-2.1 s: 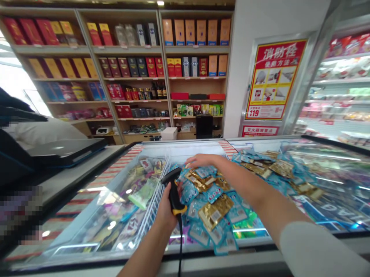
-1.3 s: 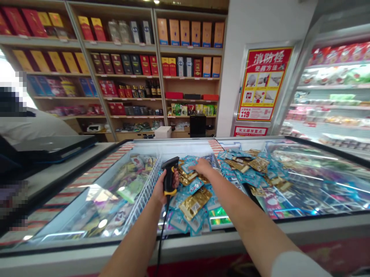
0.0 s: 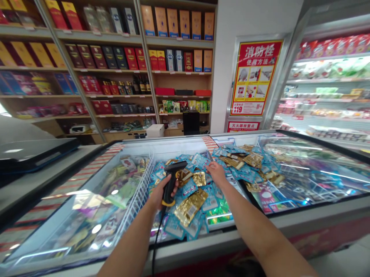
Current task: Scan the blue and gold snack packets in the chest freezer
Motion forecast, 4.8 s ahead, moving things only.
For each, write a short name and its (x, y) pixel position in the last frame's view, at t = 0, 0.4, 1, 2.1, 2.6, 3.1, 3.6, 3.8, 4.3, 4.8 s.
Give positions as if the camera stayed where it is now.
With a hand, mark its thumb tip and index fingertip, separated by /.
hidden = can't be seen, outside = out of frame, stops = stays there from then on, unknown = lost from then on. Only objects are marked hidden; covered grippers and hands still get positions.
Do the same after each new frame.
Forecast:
blue snack packet: (201, 162) (201, 162) (223, 156) hidden hidden hidden hidden hidden hidden hidden
gold snack packet: hidden hidden (201, 165) (201, 164) (208, 160) (200, 162) (198, 161) (198, 161) (216, 153) (237, 156)
right hand: (205, 165)/(208, 167) (205, 165)/(208, 167) (229, 157)/(231, 159) (202, 166)/(201, 165) (213, 164)/(217, 158) (206, 166)/(207, 167) (205, 165)/(206, 167) (205, 165)/(206, 167) (223, 157)/(222, 157) (239, 157)/(240, 159)

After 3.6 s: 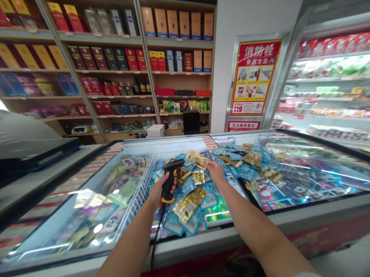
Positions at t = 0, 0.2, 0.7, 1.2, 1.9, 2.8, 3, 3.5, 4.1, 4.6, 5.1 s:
gold snack packet: (197, 159) (197, 159) (215, 151) (235, 154) hidden hidden hidden hidden hidden hidden hidden
gold snack packet: (198, 177) (198, 177) (198, 177) (198, 177) (198, 177) (202, 174) (205, 168) (197, 161) (195, 161) (195, 161) (197, 159)
right hand: (204, 164)/(205, 166) (204, 164)/(205, 166) (222, 156)/(221, 155) (238, 156)/(239, 158) (226, 155)/(232, 150) (209, 163)/(209, 164) (216, 157)/(215, 159) (204, 164)/(203, 163) (202, 166)/(201, 167) (202, 166)/(201, 167) (206, 163)/(204, 163)

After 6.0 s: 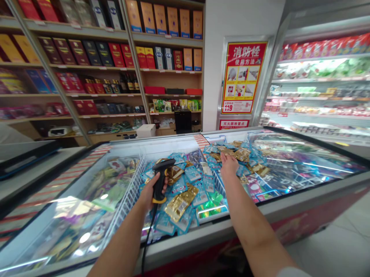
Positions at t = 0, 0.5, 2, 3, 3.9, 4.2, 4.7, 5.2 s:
blue snack packet: hidden (193, 174) (197, 162) (190, 162) (190, 160) (211, 151) (225, 150) hidden
right hand: (226, 153)/(230, 155) (228, 152)/(232, 150) (202, 158)/(204, 158) (191, 167)/(192, 166) (192, 164)/(192, 166) (213, 152)/(213, 155) (224, 152)/(227, 150) (206, 179)/(204, 170)

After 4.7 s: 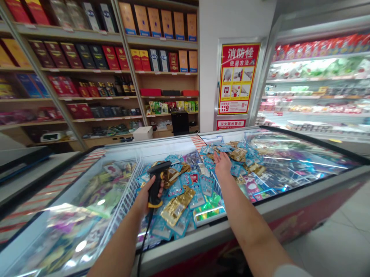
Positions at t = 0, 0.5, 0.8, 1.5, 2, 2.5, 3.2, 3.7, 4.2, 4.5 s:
blue snack packet: (207, 185) (207, 185) (207, 185) (185, 165) (184, 165) (189, 162) (226, 150) hidden hidden hidden
right hand: (221, 153)/(223, 150) (203, 181)/(201, 172) (205, 176)/(206, 174) (190, 166)/(193, 164) (190, 168)/(192, 164) (193, 165)/(195, 162) (225, 151)/(233, 150) (194, 168)/(193, 167) (191, 178)/(193, 173) (194, 175)/(194, 170)

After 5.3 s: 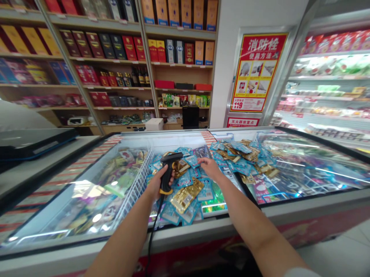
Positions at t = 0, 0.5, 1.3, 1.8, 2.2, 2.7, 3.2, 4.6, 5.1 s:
blue snack packet: (193, 162) (194, 160) (197, 158) (234, 148) hidden hidden hidden hidden hidden
gold snack packet: hidden hidden hidden (194, 161) (194, 161) (194, 161) (186, 168) (195, 158) (200, 156)
right hand: (202, 164)/(198, 164) (197, 166)/(200, 156) (201, 159)/(203, 157) (234, 147)/(236, 148) (230, 150)/(242, 150) (224, 150)/(226, 148) (191, 163)/(190, 165) (201, 160)/(204, 150) (205, 158)/(203, 158)

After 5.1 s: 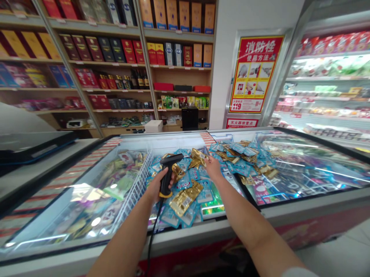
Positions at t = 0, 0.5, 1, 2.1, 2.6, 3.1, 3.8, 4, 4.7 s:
gold snack packet: (199, 157) (199, 157) (230, 144) (236, 147) stops
blue snack packet: hidden hidden (185, 162) (185, 162) (185, 164) (196, 157) (196, 153) (199, 149) (251, 150)
right hand: (204, 159)/(202, 159) (204, 158)/(202, 157) (232, 148)/(231, 148) (193, 162)/(192, 159) (190, 163)/(190, 161) (200, 161)/(203, 159) (201, 158)/(203, 157) (205, 155)/(207, 154) (247, 153)/(249, 153)

